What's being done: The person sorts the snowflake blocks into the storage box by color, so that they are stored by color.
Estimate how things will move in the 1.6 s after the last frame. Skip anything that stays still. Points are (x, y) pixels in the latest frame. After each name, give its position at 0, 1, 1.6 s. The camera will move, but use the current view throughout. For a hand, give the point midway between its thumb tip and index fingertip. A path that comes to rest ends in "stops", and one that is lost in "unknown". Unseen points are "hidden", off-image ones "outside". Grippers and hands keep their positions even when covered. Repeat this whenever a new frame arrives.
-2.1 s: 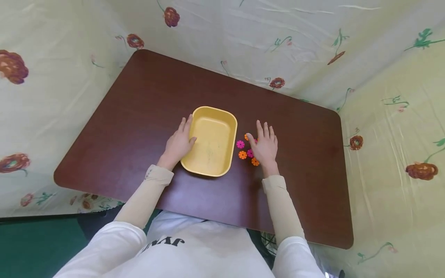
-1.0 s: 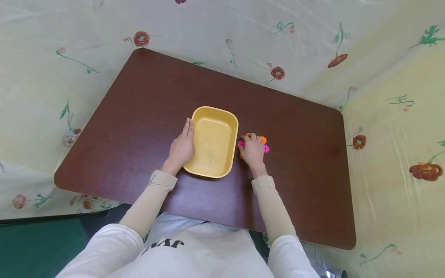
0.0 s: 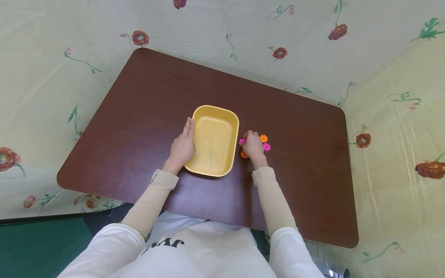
pink snowflake block: (242, 142) (249, 127) (231, 112)
right hand: (236, 141) (242, 124) (225, 108)

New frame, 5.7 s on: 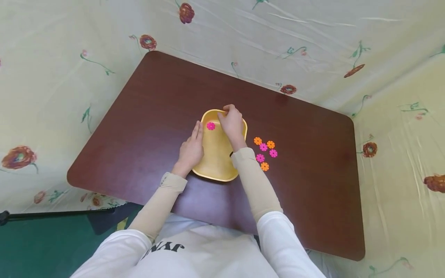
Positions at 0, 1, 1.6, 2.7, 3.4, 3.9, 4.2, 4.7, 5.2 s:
pink snowflake block: (264, 147) hidden hidden (264, 146) (265, 145) (263, 146) (260, 138) (255, 126) (242, 120)
right hand: (215, 111) (247, 123) (257, 136) (256, 144) (256, 144) (256, 143) (255, 134) (251, 124) (237, 117)

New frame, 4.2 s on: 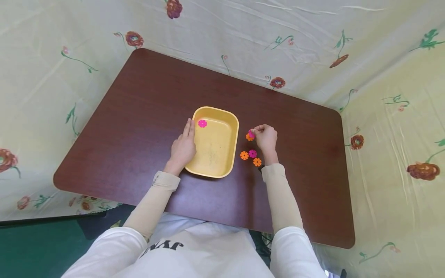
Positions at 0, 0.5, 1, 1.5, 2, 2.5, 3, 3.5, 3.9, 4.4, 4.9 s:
pink snowflake block: (251, 134) (246, 123) (233, 117) (220, 115) (213, 120) (211, 125) stops
right hand: (246, 131) (241, 120) (227, 114) (215, 113) (208, 117) (206, 123) (206, 124) (206, 126) (207, 127) (208, 127) (206, 121)

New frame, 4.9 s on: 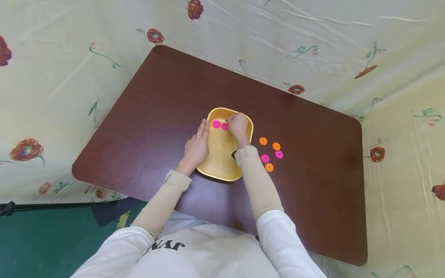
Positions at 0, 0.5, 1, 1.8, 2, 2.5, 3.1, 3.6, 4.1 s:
right hand: (221, 122) (231, 117) (243, 120) (267, 142) (270, 146) (273, 150) stops

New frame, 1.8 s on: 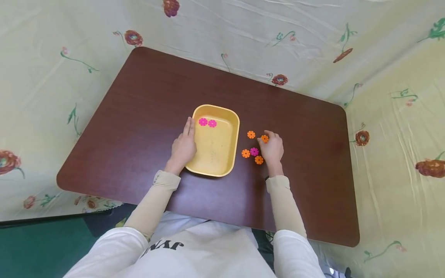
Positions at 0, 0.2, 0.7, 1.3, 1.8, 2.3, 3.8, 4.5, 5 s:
pink snowflake block: (267, 146) (267, 146) (268, 146) (268, 146) (268, 147) (267, 144) (232, 116) (213, 117) (204, 118)
right hand: (254, 135) (258, 140) (261, 143) (261, 144) (262, 145) (262, 141) (227, 114) (209, 115) (200, 116)

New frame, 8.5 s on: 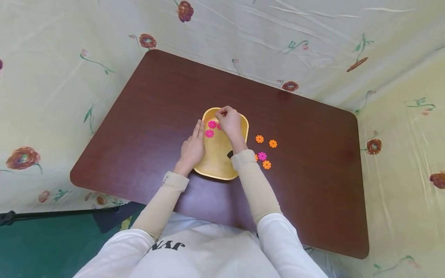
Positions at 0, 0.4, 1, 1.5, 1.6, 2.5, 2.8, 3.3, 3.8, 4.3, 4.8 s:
pink snowflake block: (262, 156) (262, 156) (262, 156) (262, 156) (262, 156) (262, 156) (263, 155) (264, 155) (265, 156) (267, 149) (264, 132)
right hand: (210, 114) (219, 113) (234, 118) (243, 130) (245, 133) (253, 152) (255, 153) (256, 154) (258, 155) (262, 147) (260, 131)

